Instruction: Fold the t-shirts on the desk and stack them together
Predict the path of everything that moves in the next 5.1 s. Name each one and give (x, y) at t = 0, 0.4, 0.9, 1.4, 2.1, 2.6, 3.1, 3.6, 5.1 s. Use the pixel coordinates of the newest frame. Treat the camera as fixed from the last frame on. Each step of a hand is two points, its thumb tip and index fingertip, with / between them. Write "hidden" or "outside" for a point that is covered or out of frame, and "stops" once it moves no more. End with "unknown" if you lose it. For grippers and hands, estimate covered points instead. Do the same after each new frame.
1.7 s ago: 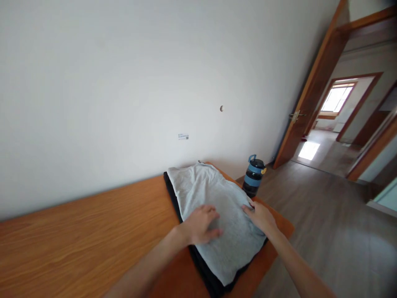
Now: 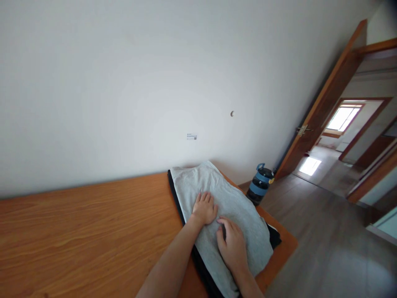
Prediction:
left hand: (218, 205)/(215, 196) (220, 261)/(217, 233) outside outside unknown

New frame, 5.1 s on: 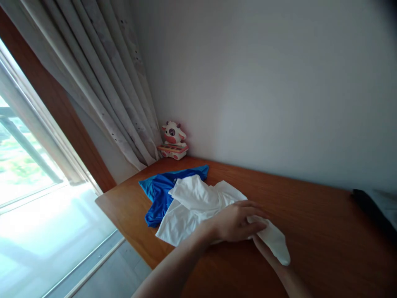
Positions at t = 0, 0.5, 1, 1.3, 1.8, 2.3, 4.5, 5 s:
white t-shirt with dark print: (211, 209) (282, 222) (288, 216) (276, 211) (291, 240) (292, 235) (271, 218) (278, 228)
left hand: (266, 225)/(271, 220) (244, 225)/(244, 213) (237, 195)/(244, 194) (256, 205)/(246, 198) (228, 187)/(227, 186) (260, 242)/(267, 229) unknown

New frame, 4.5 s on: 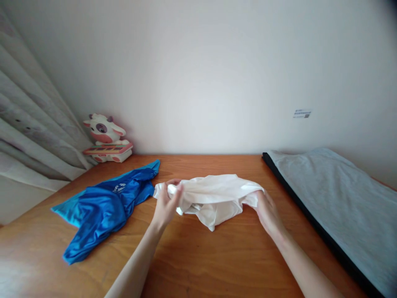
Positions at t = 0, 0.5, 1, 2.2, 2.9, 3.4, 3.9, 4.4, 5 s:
white t-shirt with dark print: (212, 195) (214, 203) (206, 200) (216, 218) (218, 216) (227, 225) (223, 212) (220, 215) (223, 230)
right hand: (253, 190)/(247, 190) (232, 201)/(236, 198) (237, 203)/(236, 190) (261, 193)/(258, 185) (252, 192)/(255, 192) (238, 206)/(239, 199) (265, 185)/(267, 182) (240, 205)/(245, 204) (242, 200)/(246, 196)

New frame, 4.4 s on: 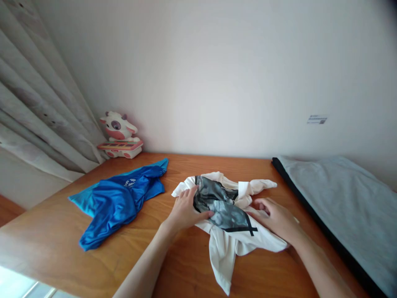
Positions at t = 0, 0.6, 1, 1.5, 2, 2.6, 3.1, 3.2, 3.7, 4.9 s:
white t-shirt with dark print: (228, 217) (230, 232) (234, 230) (236, 232) (236, 238) (236, 242) (235, 241) (236, 240) (235, 243) (231, 223)
left hand: (209, 210)/(199, 187) (189, 197)/(186, 182) (185, 196)/(184, 194) (196, 199)/(196, 192) (189, 195)/(188, 194) (185, 195)/(186, 191) (184, 188)/(187, 191) (183, 186)/(183, 187) (198, 201)/(199, 201) (202, 167)/(204, 163)
right hand: (249, 208)/(254, 208) (251, 203)/(255, 199) (282, 192)/(283, 191) (257, 203)/(257, 194) (258, 202)/(260, 195) (268, 200)/(269, 209) (259, 204)/(259, 203) (266, 202)/(269, 203) (268, 205)/(264, 203) (248, 181)/(245, 173)

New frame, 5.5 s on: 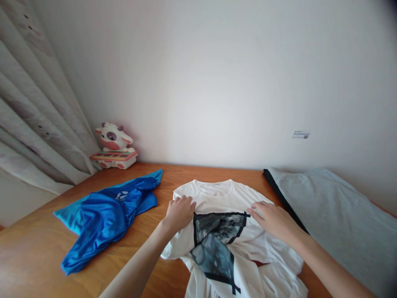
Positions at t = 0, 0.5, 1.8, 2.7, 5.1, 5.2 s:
white t-shirt with dark print: (226, 240) (221, 223) (224, 219) (231, 253) (216, 234) (218, 233)
left hand: (194, 204)/(193, 203) (203, 185)/(197, 177) (194, 252)/(194, 258) (171, 243)/(164, 250) (168, 192)/(165, 188) (176, 192)/(172, 189)
right hand: (248, 210)/(250, 214) (228, 190)/(232, 182) (244, 297)/(247, 276) (296, 272)/(287, 261) (260, 209)/(262, 209) (252, 200)/(254, 198)

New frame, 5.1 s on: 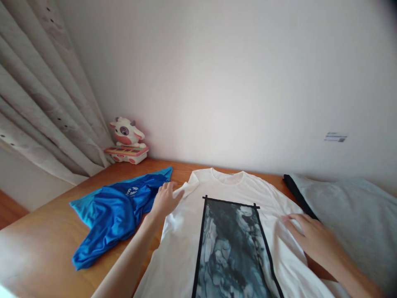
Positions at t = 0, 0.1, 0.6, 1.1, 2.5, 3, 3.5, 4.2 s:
white t-shirt with dark print: (230, 244) (230, 243) (230, 235) (231, 231) (229, 229) (225, 223) (229, 227) (229, 231)
left hand: (178, 192)/(175, 187) (186, 193)/(182, 188) (173, 177)/(168, 186) (176, 187)/(172, 188) (189, 220)/(194, 208) (185, 220)/(185, 217) (181, 210)/(178, 210) (181, 214)/(171, 211)
right hand: (283, 221)/(284, 221) (272, 210)/(273, 207) (267, 209)/(271, 202) (222, 198)/(222, 190) (195, 184)/(199, 190) unknown

